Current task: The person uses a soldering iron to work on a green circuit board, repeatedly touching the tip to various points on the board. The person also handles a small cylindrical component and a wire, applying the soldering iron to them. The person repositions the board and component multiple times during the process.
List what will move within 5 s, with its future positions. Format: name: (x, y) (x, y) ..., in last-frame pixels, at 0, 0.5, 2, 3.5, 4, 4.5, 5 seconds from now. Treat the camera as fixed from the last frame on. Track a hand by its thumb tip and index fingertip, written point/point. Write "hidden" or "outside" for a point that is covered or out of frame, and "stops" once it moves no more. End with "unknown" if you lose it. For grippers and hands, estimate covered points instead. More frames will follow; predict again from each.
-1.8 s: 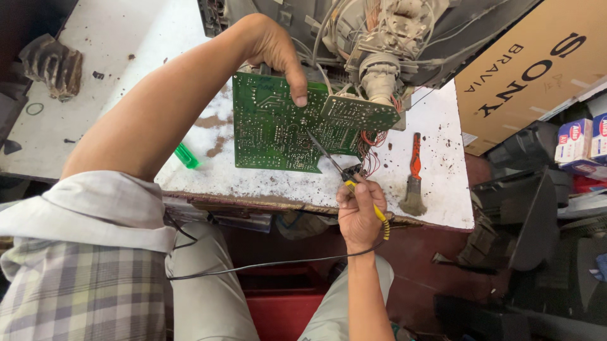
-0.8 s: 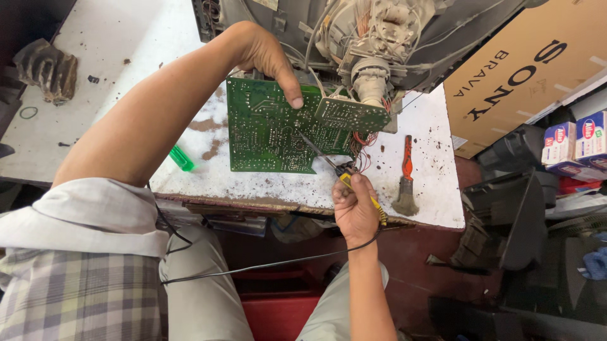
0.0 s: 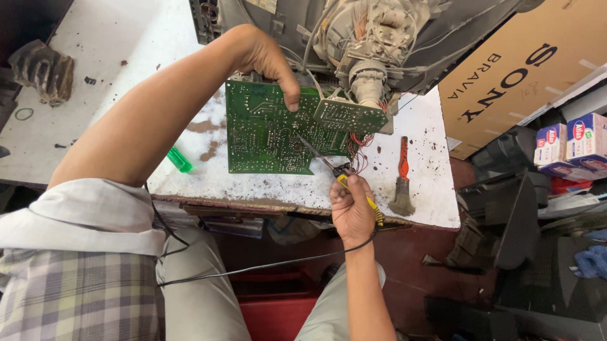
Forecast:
large green circuit board: (275, 129) (275, 130) (273, 132) (295, 127) (289, 129) (279, 135) (275, 132)
yellow-handled soldering iron: (341, 179) (342, 182) (340, 181) (378, 235) (192, 158) (194, 157) (337, 193)
left hand: (290, 109)/(280, 108) (287, 111)/(279, 109) (283, 113)/(276, 114) (312, 115)/(306, 85) (306, 113)/(305, 113) (305, 118)/(303, 101) (294, 111)/(288, 105)
right hand: (355, 179)/(350, 174) (355, 183)/(350, 178) (351, 185)/(347, 178) (391, 238)/(383, 233) (182, 152)/(182, 139) (185, 154)/(184, 147) (352, 203)/(348, 192)

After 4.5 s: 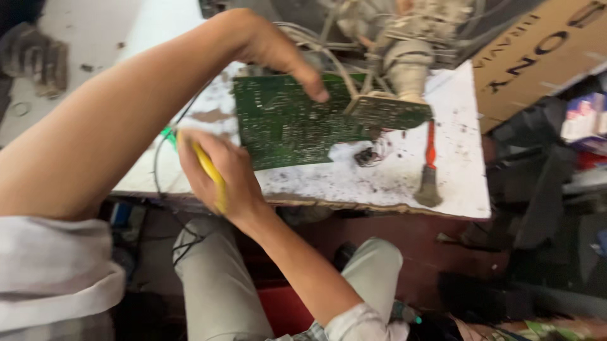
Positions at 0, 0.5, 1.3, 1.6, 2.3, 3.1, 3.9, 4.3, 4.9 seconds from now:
large green circuit board: (289, 121) (285, 117) (283, 122) (284, 123) (280, 122) (280, 123) (279, 113) (276, 108) (285, 124)
yellow-handled soldering iron: (197, 150) (352, 183) (353, 174) (353, 175) (348, 179) (348, 178) (401, 227) (409, 234) (350, 183)
left hand: (319, 103)/(314, 82) (307, 95)/(298, 87) (300, 98)/(289, 91) (300, 99)/(293, 102) (290, 99)/(280, 97) (288, 100)/(285, 86) (287, 92)/(275, 89) (294, 96)/(281, 81) (296, 103)/(287, 100)
right hand: (188, 148)/(186, 138) (368, 193)/(364, 182) (369, 176)/(360, 170) (369, 179)/(361, 173) (356, 191)/(356, 178) (359, 189)/(355, 176) (417, 232)/(403, 227) (425, 240)/(414, 236) (356, 196)/(359, 181)

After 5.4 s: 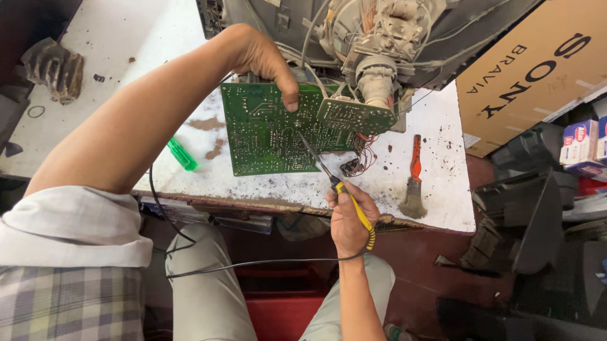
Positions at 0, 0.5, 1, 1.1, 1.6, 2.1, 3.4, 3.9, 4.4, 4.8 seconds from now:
yellow-handled soldering iron: (339, 187) (338, 186) (338, 186) (339, 186) (338, 186) (336, 188) (335, 189) (332, 194) (382, 224) (388, 236)
left hand: (287, 107)/(284, 105) (286, 108)/(282, 104) (285, 108)/(284, 96) (285, 108)/(285, 96) (286, 108)/(280, 104) (282, 110)/(279, 108) (281, 112)/(275, 114) (281, 112)/(276, 111) (278, 106)/(273, 107) (282, 105)/(277, 103)
right hand: (345, 199)/(348, 184) (345, 198)/(348, 184) (347, 198)/(347, 185) (346, 197)/(348, 185) (346, 198)/(347, 185) (345, 199)/(345, 187) (346, 198)/(345, 188) (340, 202)/(339, 192) (396, 228)/(387, 229) (403, 242)/(394, 237)

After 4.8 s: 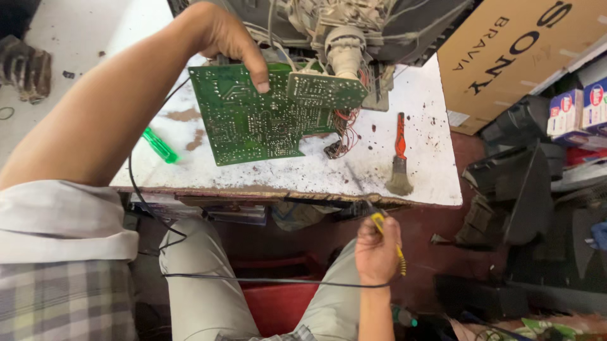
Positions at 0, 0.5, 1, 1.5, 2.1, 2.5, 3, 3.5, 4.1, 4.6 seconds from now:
large green circuit board: (254, 114) (254, 116) (254, 115) (251, 114) (269, 120) (264, 121) (251, 130) (258, 127) (276, 135) (280, 152)
yellow-handled soldering iron: (377, 218) (316, 175) (318, 174) (317, 176) (368, 199) (379, 193) (373, 198) (382, 136) (383, 133) (386, 157)
red wire bundle with small black connector: (340, 142) (340, 142) (340, 142) (340, 142) (340, 142) (340, 142) (340, 142) (337, 145) (363, 131) (358, 165)
left hand: (260, 91)/(256, 89) (258, 93)/(256, 84) (258, 92)/(259, 87) (257, 90)/(257, 90) (275, 99)/(269, 99) (264, 101)/(268, 100) (245, 111)/(254, 108) (247, 127)/(240, 111) (255, 158)/(237, 136) (252, 187)/(264, 122)
right hand: (392, 223)/(383, 219) (320, 188)/(325, 175) (322, 187)/(327, 174) (325, 187)/(327, 175) (382, 210)/(376, 202) (393, 206)/(386, 200) (389, 216)/(383, 196) (366, 148)/(375, 136) (356, 126)/(379, 122) (358, 156)/(376, 150)

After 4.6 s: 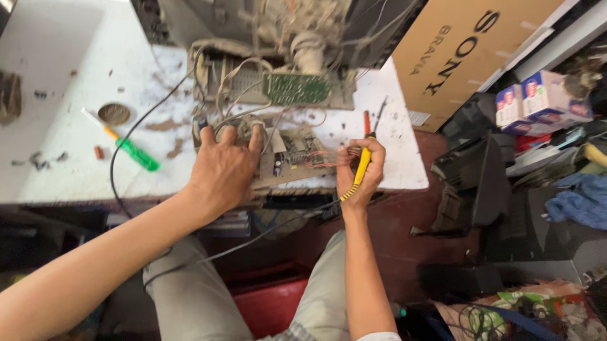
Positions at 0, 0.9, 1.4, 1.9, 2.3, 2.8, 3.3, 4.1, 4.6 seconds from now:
large green circuit board: (270, 152) (264, 149) (258, 152) (260, 149) (257, 148) (256, 148) (256, 146) (264, 148) (264, 147)
yellow-handled soldering iron: (368, 147) (368, 163) (316, 149) (320, 153) (317, 151) stops
left hand: (246, 187)/(252, 125) (254, 160)/(258, 150) (216, 151)/(217, 140) (235, 143)/(229, 135) (244, 154)/(245, 135) (244, 149)/(233, 129) (246, 190)/(247, 173) (249, 156)/(245, 159) (248, 149)/(246, 153)
right hand: (343, 149)/(358, 142) (344, 176)/(354, 171) (275, 164)/(301, 151) (279, 162)/(303, 156) stops

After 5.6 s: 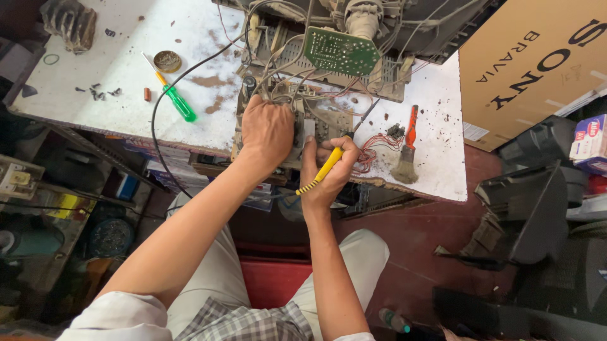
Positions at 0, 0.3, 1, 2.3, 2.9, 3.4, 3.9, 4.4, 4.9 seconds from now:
yellow-handled soldering iron: (345, 142) (345, 142) (345, 140) (381, 186) (403, 189) (413, 188) (419, 197) (430, 207) (435, 214)
small cylindrical capacitor: hidden hidden hidden (212, 150) (198, 149) (204, 155) (208, 155) (208, 156) (186, 146)
left hand: (282, 117)/(281, 127) (284, 117)/(284, 126) (283, 117)/(282, 121) (209, 156)/(195, 147) (194, 158)/(194, 143) (200, 165)/(199, 149) (203, 165)/(202, 150) (205, 165)/(203, 151) (180, 153)/(176, 140)
right hand: (309, 140)/(332, 140) (309, 140)/(333, 141) (309, 139)/(332, 140) (360, 190)/(371, 188) (399, 212)/(399, 193) (412, 208)/(408, 194) (418, 212)/(416, 201) (427, 224)/(429, 208) (432, 224)/(445, 208)

